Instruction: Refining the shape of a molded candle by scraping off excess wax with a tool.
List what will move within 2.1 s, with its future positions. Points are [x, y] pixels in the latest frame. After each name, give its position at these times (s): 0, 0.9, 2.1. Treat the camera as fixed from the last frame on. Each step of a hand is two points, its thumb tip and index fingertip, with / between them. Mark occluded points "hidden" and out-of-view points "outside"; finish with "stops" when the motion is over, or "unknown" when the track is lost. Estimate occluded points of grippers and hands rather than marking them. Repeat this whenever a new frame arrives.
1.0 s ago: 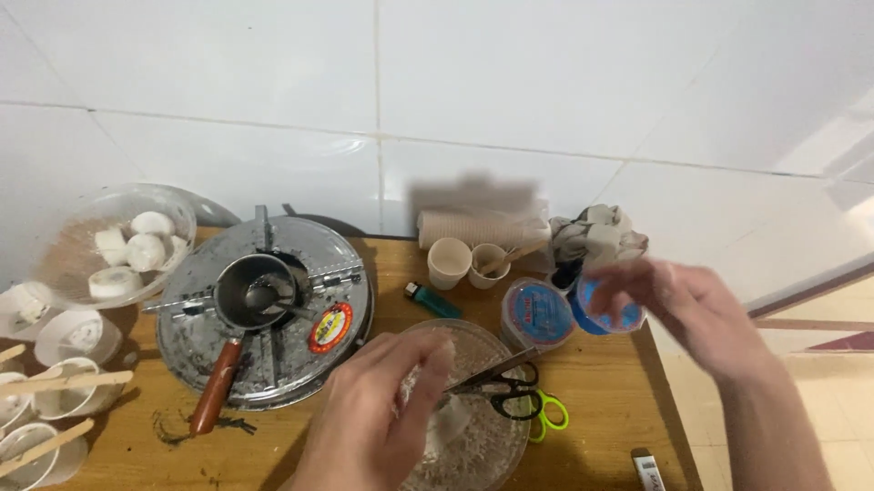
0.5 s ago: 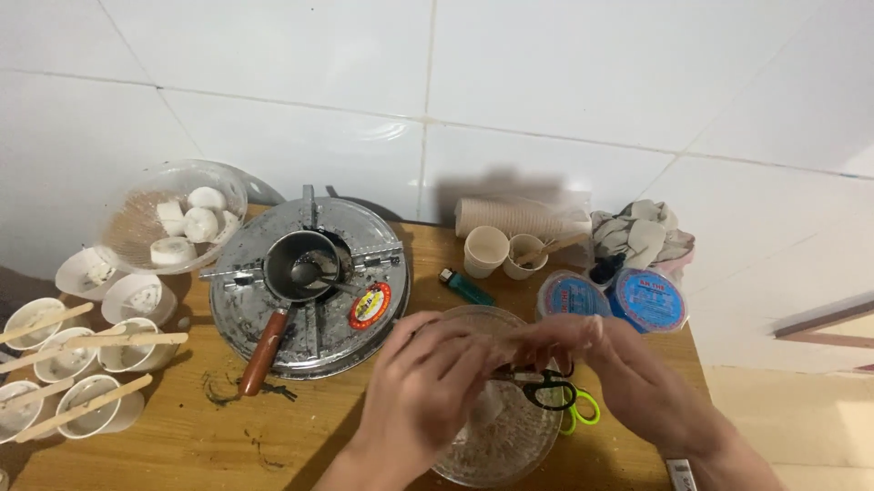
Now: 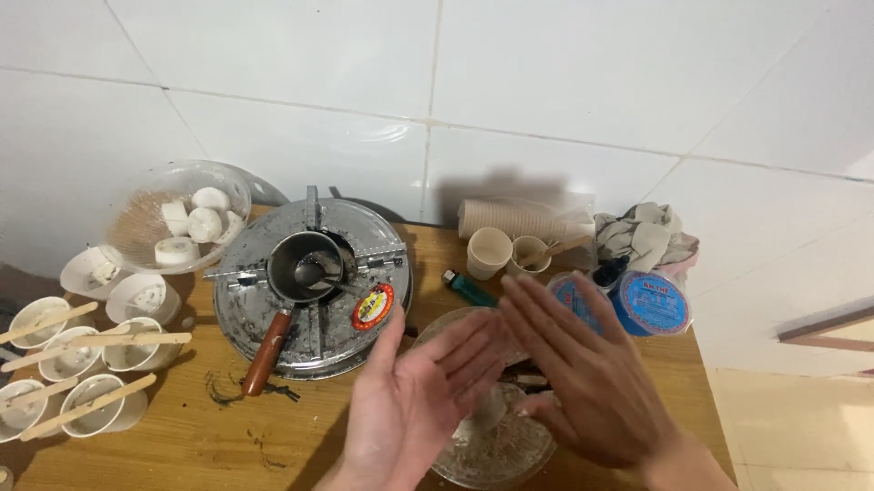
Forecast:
grey-beige cloth rag: [645, 239] [645, 239] [798, 171]
left hand: [395, 310]/[495, 313] [431, 315]/[535, 320] [734, 184]/[712, 182]
right hand: [509, 415]/[501, 301] [522, 353]/[486, 327] [762, 173]/[723, 228]

